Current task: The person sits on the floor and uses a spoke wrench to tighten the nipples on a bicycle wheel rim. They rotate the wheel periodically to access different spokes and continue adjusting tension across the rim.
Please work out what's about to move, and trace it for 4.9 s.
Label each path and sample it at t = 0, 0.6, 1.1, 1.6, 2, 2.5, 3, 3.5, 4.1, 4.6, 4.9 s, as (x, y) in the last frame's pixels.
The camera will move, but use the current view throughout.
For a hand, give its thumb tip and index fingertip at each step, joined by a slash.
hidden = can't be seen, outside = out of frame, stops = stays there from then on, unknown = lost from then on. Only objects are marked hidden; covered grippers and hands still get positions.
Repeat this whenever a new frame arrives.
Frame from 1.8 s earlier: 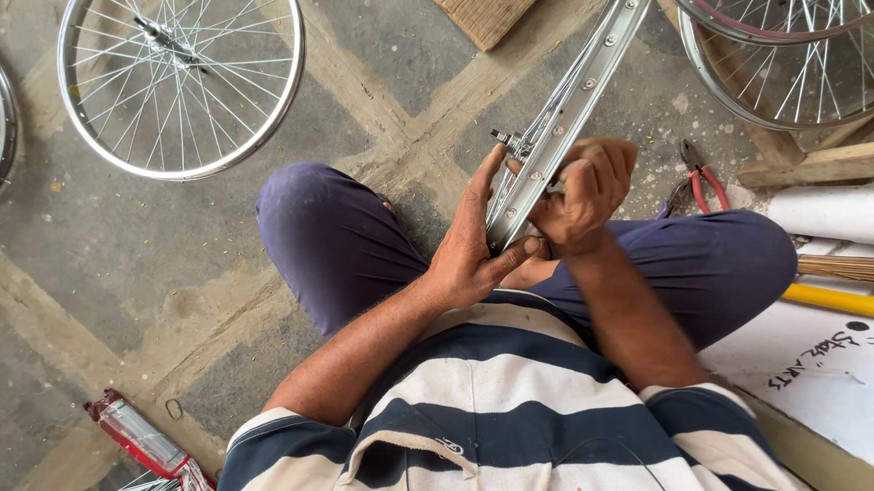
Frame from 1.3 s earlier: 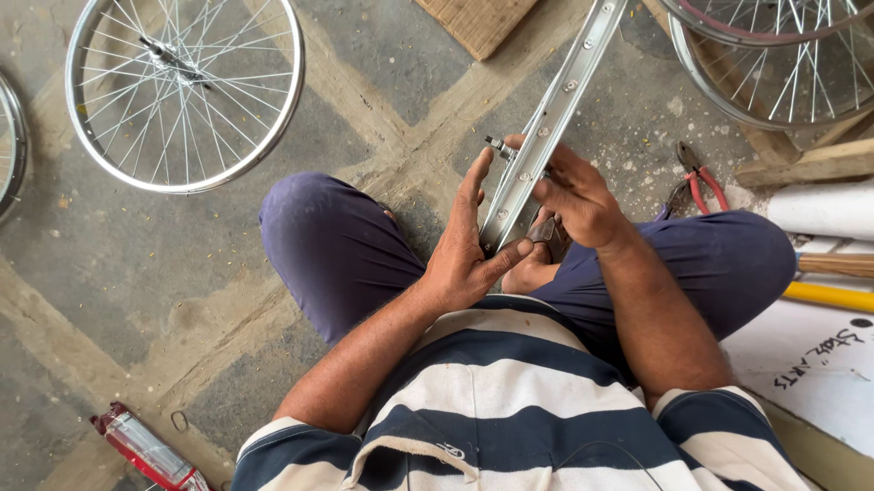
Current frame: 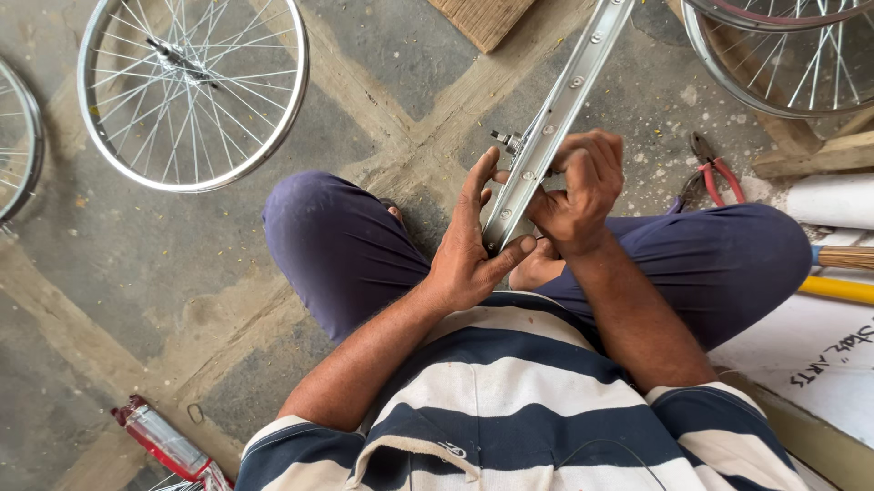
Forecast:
silver spoked bicycle wheel: (549, 125) (539, 122) (545, 118) (553, 123) (559, 117) (555, 117) (559, 119) (563, 117) (540, 150) (546, 162) (538, 152)
small metal spoke wrench: (554, 180) (554, 172) (554, 166) (550, 175) (552, 178) (556, 182) (559, 186) (567, 177) (544, 179) (527, 181) (517, 166)
left hand: (534, 245)/(487, 156) (547, 199)/(524, 94) (522, 239)/(503, 150) (531, 247)/(497, 150) (530, 250)/(495, 152) (532, 247)/(486, 151) (533, 247)/(491, 149) (535, 246)/(491, 148) (525, 243)/(478, 150) (526, 240)/(480, 151) (518, 233)/(470, 148)
right hand: (503, 180)/(545, 163) (530, 190)/(521, 178) (560, 190)/(562, 171) (514, 175)/(545, 160) (545, 187)/(549, 173) (536, 187)/(508, 168) (516, 188)/(537, 161) (525, 179)/(535, 162) (497, 179)/(494, 143) (510, 179)/(530, 177) (511, 180)/(513, 154)

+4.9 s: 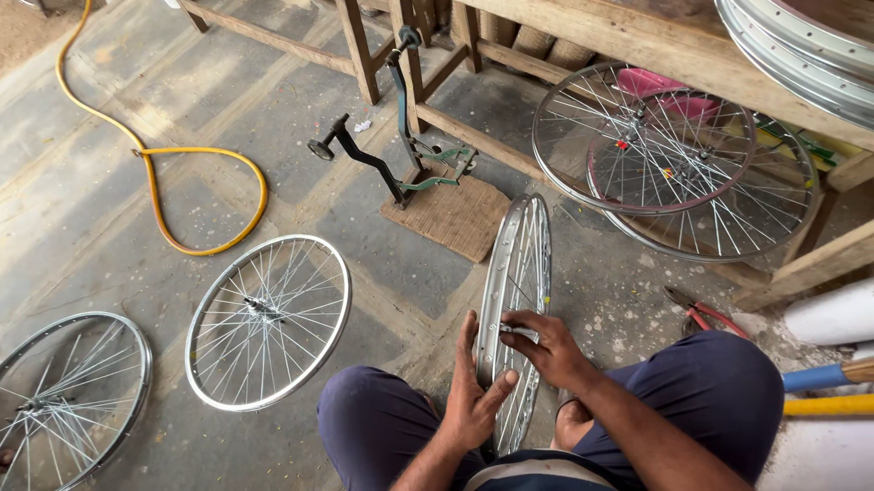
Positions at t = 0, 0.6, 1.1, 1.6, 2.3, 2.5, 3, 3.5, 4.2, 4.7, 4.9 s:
silver spoked bicycle wheel: (516, 314) (520, 319) (529, 304) (519, 293) (520, 294) (515, 295) (521, 300) (505, 308) (502, 305) (506, 300) (513, 301)
small metal spoke wrench: (507, 327) hidden hidden hidden hidden hidden hidden (516, 324) (503, 336) (520, 334) (521, 347)
left hand: (513, 374)/(467, 318) (516, 379)/(471, 320) (532, 391)/(492, 325) (529, 391)/(487, 324) (527, 392)/(482, 325) (526, 390)/(482, 323) (528, 396)/(491, 326) (506, 384)/(468, 323) (509, 385)/(471, 324) (519, 391)/(469, 324) (522, 393)/(470, 324)
right hand: (504, 338)/(502, 319) (515, 335)/(487, 321) (518, 352)/(508, 325) (516, 345)/(497, 325) (515, 341)/(504, 321) (509, 341)/(498, 319) (516, 340)/(502, 321) (514, 342)/(520, 323) (502, 351)/(502, 329) (495, 341)/(504, 315) (488, 332)/(514, 334)

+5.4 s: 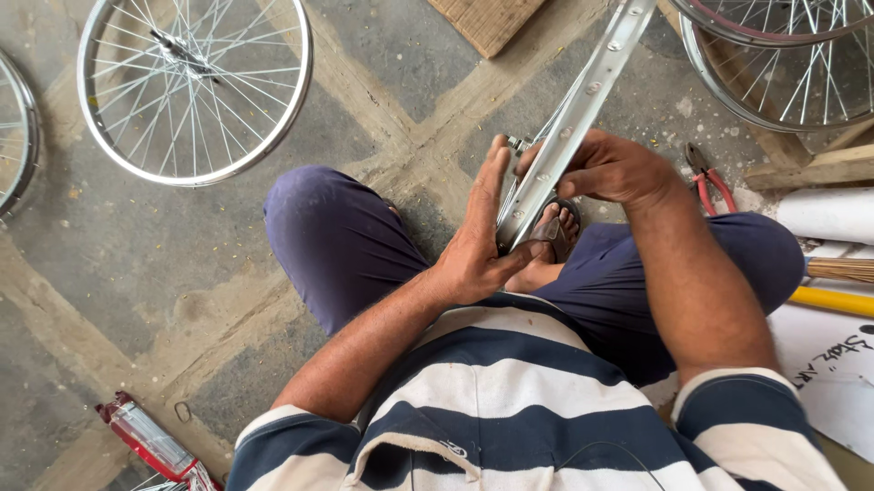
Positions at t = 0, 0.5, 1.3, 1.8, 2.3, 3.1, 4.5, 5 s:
silver spoked bicycle wheel: (569, 125) (555, 132) (582, 120) (559, 153) (570, 159) stops
left hand: (534, 248)/(498, 153) (569, 189)/(535, 62) (552, 224)/(531, 129) (529, 231)/(515, 113) (544, 150)/(571, 154) (525, 134)/(570, 152) (549, 158)/(577, 153) (545, 161)/(566, 154)
right hand: (565, 185)/(530, 158) (524, 194)/(532, 159) (568, 159)/(563, 146) (540, 170)/(551, 144) (573, 184)/(583, 158) (558, 192)/(567, 148) (571, 201)/(560, 162) (543, 174)/(575, 170)

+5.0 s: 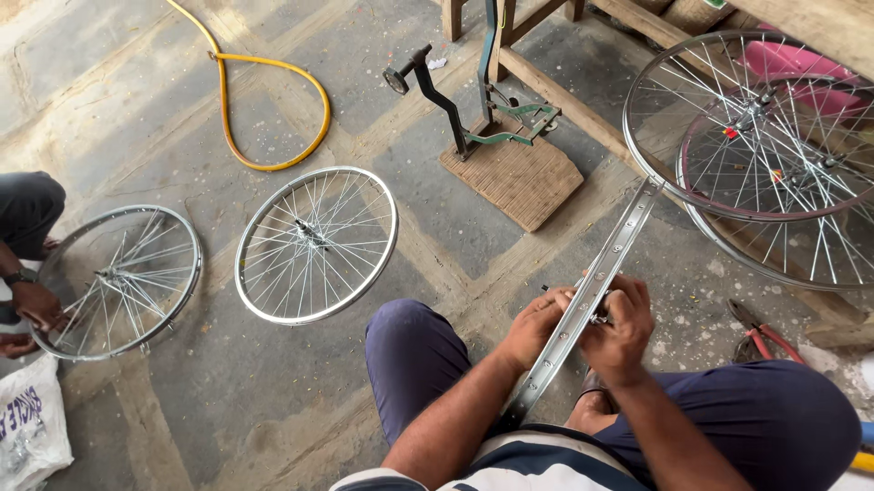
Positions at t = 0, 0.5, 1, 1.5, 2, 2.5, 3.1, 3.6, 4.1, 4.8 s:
silver spoked bicycle wheel: (587, 300) (591, 301) (598, 303) (611, 303) (612, 291) (601, 288) (587, 272) (573, 274) (578, 251) (573, 285)
small metal spoke wrench: (601, 316) (606, 323) (612, 329) (639, 320) (617, 317) (603, 311) (588, 306) hidden hidden hidden
left hand: (566, 302)/(584, 298) (582, 302)/(602, 302) (563, 294)/(597, 304) (578, 318)/(601, 316) (582, 303)/(601, 310) (584, 269)/(584, 239) (557, 348)/(558, 267) (562, 362)/(536, 276) (559, 354)/(529, 268) (558, 349)/(531, 280)
right hand: (561, 304)/(584, 300) (595, 330)/(580, 298) (567, 313)/(591, 309) (616, 331)/(603, 302) (576, 309)/(591, 293) (592, 321)/(598, 304) (590, 318)/(597, 304) (559, 306)/(562, 276) (576, 302)/(574, 286) (540, 291)/(541, 267)

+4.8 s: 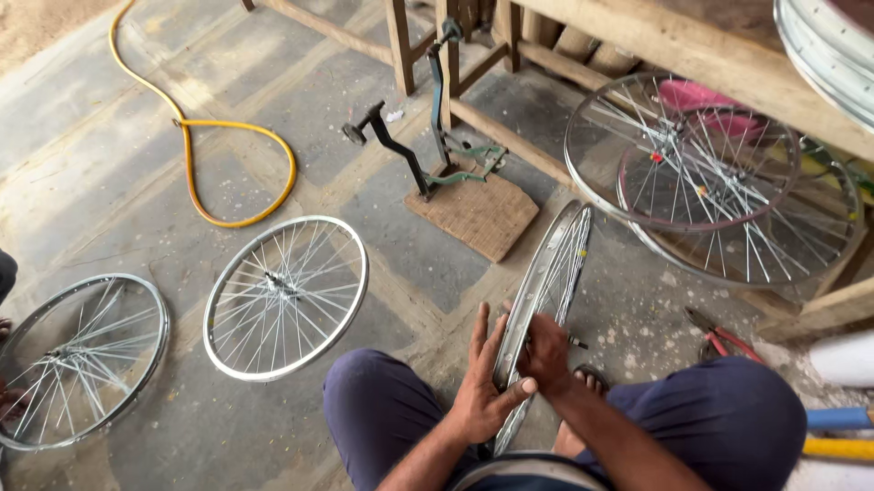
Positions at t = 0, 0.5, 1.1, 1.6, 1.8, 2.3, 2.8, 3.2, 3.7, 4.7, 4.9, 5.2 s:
silver spoked bicycle wheel: (544, 316) (541, 315) (541, 310) (545, 307) (544, 299) (555, 292) (556, 288) (557, 289) (551, 287) (550, 300) stops
small metal spoke wrench: hidden (530, 337) hidden hidden hidden hidden (562, 336) (558, 333) (554, 329) (545, 326) (543, 326) hidden
left hand: (533, 384)/(501, 316) (531, 384)/(500, 316) (533, 381)/(502, 313) (538, 384)/(508, 314) (536, 383)/(507, 314) (546, 388)/(504, 308) (546, 390)/(502, 309) (548, 391)/(503, 312) (542, 383)/(497, 307) (533, 371)/(505, 299) stops
right hand: (514, 324)/(512, 300) (510, 334)/(523, 324) (523, 334)/(534, 316) (520, 334)/(512, 314) (534, 343)/(519, 323) (550, 347)/(546, 323) (533, 337)/(550, 316) (521, 333)/(520, 315) (532, 334)/(531, 321) (536, 326)/(528, 305) (517, 312)/(544, 323) (545, 327)/(544, 310)

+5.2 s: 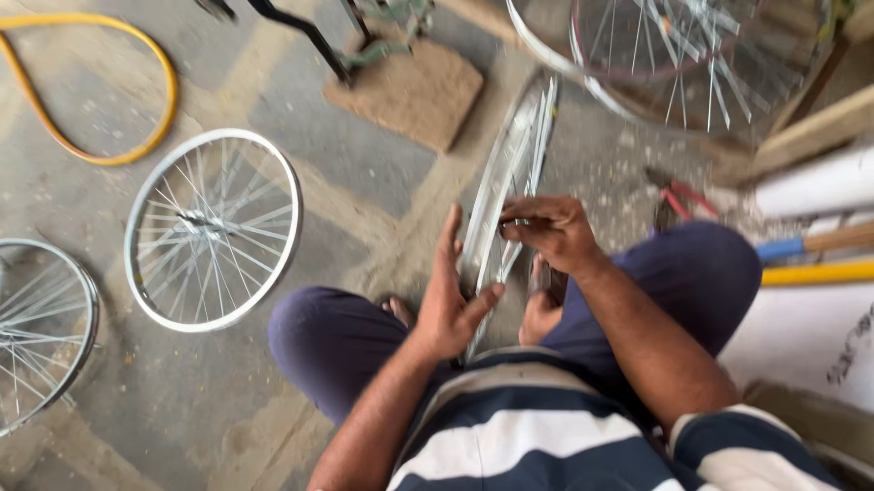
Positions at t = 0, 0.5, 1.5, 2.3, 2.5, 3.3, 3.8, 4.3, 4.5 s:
silver spoked bicycle wheel: (508, 207) (507, 226) (513, 192) (509, 189) (508, 188) (496, 188) (504, 187) (513, 188) (514, 189)
right hand: (509, 235)/(505, 216) (485, 240)/(481, 216) (491, 220)/(521, 221) (486, 218)/(525, 216) (501, 223)/(509, 210) (493, 221)/(518, 216) (502, 228)/(501, 210) (511, 217)/(494, 195) (500, 242)/(493, 212)

